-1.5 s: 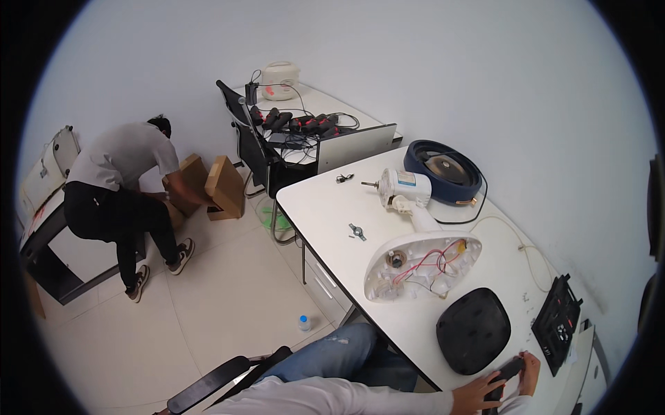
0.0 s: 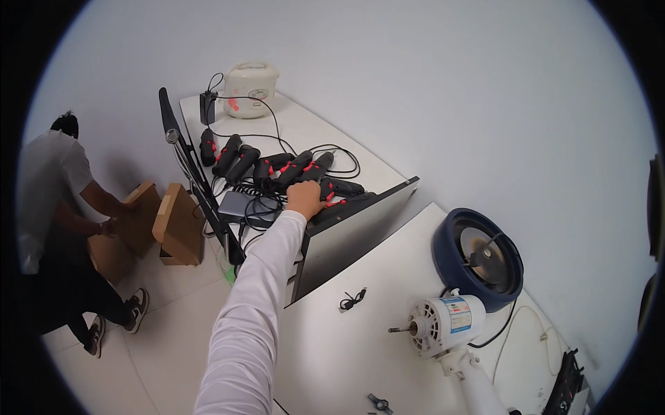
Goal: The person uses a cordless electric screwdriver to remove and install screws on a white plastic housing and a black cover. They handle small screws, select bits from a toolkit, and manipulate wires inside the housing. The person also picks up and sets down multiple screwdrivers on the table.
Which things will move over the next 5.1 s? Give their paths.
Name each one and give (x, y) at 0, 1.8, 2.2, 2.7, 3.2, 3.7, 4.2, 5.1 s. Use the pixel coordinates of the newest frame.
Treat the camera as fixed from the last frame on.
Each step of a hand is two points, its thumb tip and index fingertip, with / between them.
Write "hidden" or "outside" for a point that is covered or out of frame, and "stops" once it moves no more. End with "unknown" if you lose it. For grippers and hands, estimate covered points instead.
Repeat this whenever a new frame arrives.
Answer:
black and red straight electric screwdriver: (341, 211) (339, 172) (346, 191) (342, 200) (338, 209) (338, 209) hidden hidden
black and red straight electric screwdriver: (315, 170) (315, 170) (315, 170) (315, 170) (312, 171) (307, 163) (354, 187) (345, 173)
metal screwdriver bit: hidden hidden hidden hidden hidden (331, 142) (445, 174) (589, 250)
left hand: (325, 203)/(308, 190) (330, 196)/(317, 181) (335, 206)/(325, 196) (327, 202)/(326, 191) (312, 185)/(297, 181) (301, 176)/(290, 172) (306, 208)/(303, 181) (299, 203)/(293, 177)
right hand: outside outside outside outside outside outside (568, 281)/(578, 230) (590, 255)/(588, 258)

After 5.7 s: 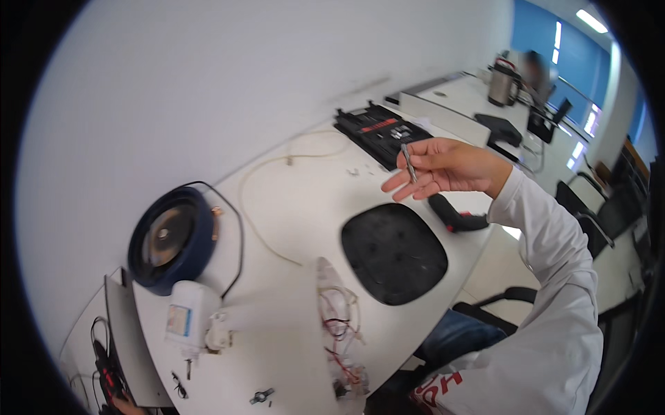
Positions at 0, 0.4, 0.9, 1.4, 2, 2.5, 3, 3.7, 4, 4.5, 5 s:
metal screwdriver bit: (408, 163) (437, 183) (460, 252) (488, 312) (438, 322) (421, 330) (411, 333) outside outside (171, 396) (146, 376)
metal screwdriver bit: hidden hidden (433, 187) (433, 187) (433, 187) (434, 189) (427, 192) (457, 269) (457, 269) hidden hidden
right hand: (414, 151)/(402, 168) (442, 179)/(427, 181) (468, 256)/(468, 245) (483, 318)/(484, 306) (472, 247)/(472, 220) (460, 237)/(458, 209) (456, 232)/(453, 207) outside/(393, 407) outside (169, 391)/(165, 396) (146, 371)/(144, 378)

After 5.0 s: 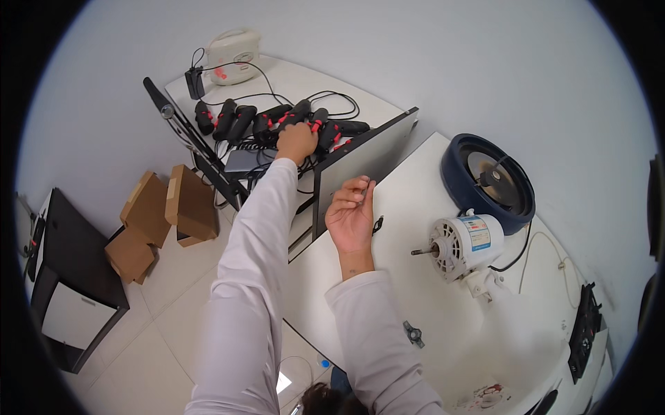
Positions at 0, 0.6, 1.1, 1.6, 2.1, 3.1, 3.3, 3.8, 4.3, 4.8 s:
black and red straight electric screwdriver: (315, 122) (293, 105) (275, 198) (289, 201) (290, 200) (294, 201) (290, 200) (304, 106) (309, 125) (306, 128)
metal screwdriver bit: (369, 184) (372, 190) (356, 178) (359, 178) (362, 179) (363, 178) (360, 176) (338, 66) hidden hidden
left hand: (318, 133)/(300, 131) (279, 116)/(281, 128) (243, 230)/(241, 204) (254, 228)/(254, 202) (256, 228)/(254, 203) (261, 229)/(257, 206) (258, 228)/(252, 204) (296, 129)/(280, 127) (309, 135)/(295, 138) (274, 126)/(258, 131)
right hand: (374, 182)/(368, 181) (385, 184)/(379, 181) (373, 180)/(367, 174) (376, 179)/(369, 174) (380, 179)/(371, 175) (377, 173)/(370, 169) (373, 174)/(367, 169) (364, 181)/(358, 170) (365, 188)/(358, 178) (348, 185)/(341, 176)

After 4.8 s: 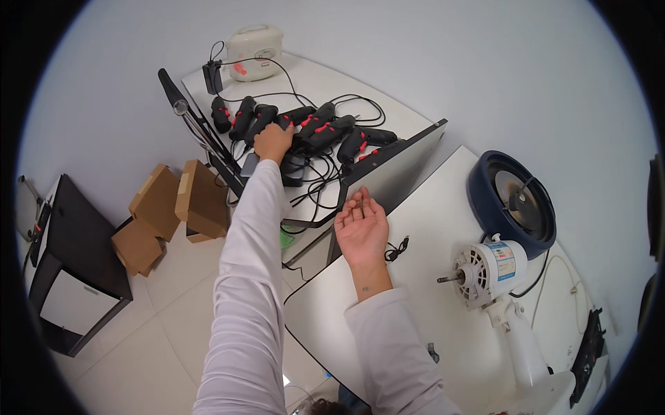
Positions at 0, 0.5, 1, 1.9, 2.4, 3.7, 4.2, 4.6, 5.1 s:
black and red pistol-grip electric screwdriver: (288, 118) (278, 107) (279, 102) (339, 136) (345, 147) (271, 98) (275, 96) (285, 117) hidden
metal screwdriver bit: hidden (309, 89) (317, 85) (399, 174) (401, 185) (394, 184) (395, 186) hidden hidden
left hand: (291, 128)/(274, 132) (280, 120)/(265, 128) (281, 117)/(265, 121) (310, 158)/(307, 131) (316, 165)/(314, 140) (277, 127)/(267, 129) (276, 119)/(269, 126) (291, 124)/(285, 126) (249, 293)/(259, 269)
right hand: (370, 199)/(362, 189) (368, 198)/(364, 189) (367, 199)/(363, 190) (401, 179)/(391, 170) (405, 186)/(397, 180) (404, 189)/(399, 181) (403, 189)/(398, 181) (402, 190)/(396, 182) (352, 198)/(329, 183)

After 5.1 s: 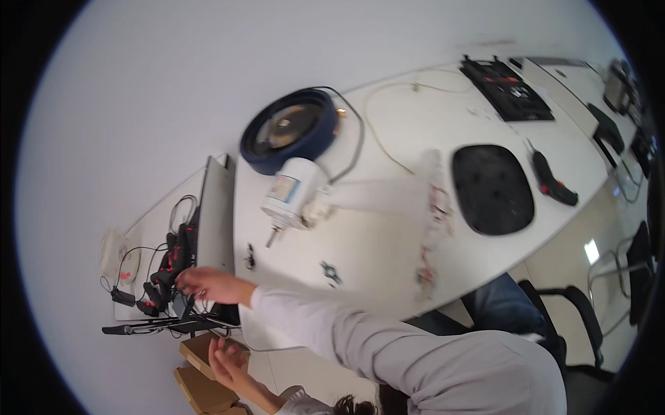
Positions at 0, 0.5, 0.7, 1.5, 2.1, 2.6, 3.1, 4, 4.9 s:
left hand: (213, 351)/(213, 339) (320, 402)/(339, 399) (438, 385)/(437, 392) (433, 360)/(439, 365) (438, 320)/(443, 327) (435, 322)/(441, 327) (421, 341)/(428, 344) (426, 346)/(433, 350) (422, 346)/(430, 351)
right hand: (191, 277)/(184, 282) (350, 400)/(335, 394) (513, 338)/(504, 324) (555, 375)/(547, 372) (541, 365)/(537, 361) (541, 356)/(538, 352) (544, 350)/(540, 346) (546, 338)/(543, 335) (547, 327)/(544, 325)

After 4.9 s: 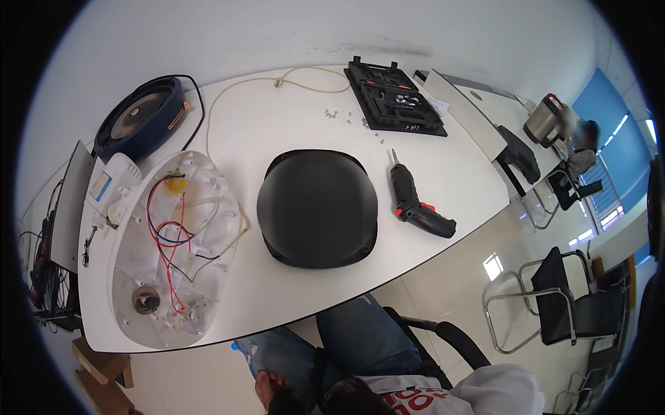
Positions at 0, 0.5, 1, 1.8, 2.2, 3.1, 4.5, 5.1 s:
black and red pistol-grip electric screwdriver: (410, 203) (410, 203) (410, 203) (410, 203) (410, 203) (410, 203) (410, 309) (371, 315)
metal screwdriver bit: hidden hidden hidden hidden hidden (421, 250) (293, 279) (295, 288)
metal screwdriver bit: (394, 155) (394, 155) (394, 155) (394, 155) (394, 155) (382, 147) (384, 193) (384, 193)
left hand: (257, 371)/(268, 376) (255, 374)/(266, 378) (257, 373)/(268, 378) (257, 372)/(266, 375) (283, 372)/(295, 371) (414, 259)/(415, 253) (286, 291)/(298, 268) (284, 303)/(297, 277)
right hand: (422, 356)/(420, 353) (423, 353)/(421, 350) (424, 352)/(423, 350) (430, 349)/(430, 349) (441, 375)/(433, 370) (377, 139)/(375, 150) (434, 343)/(404, 324) (397, 346)/(359, 328)

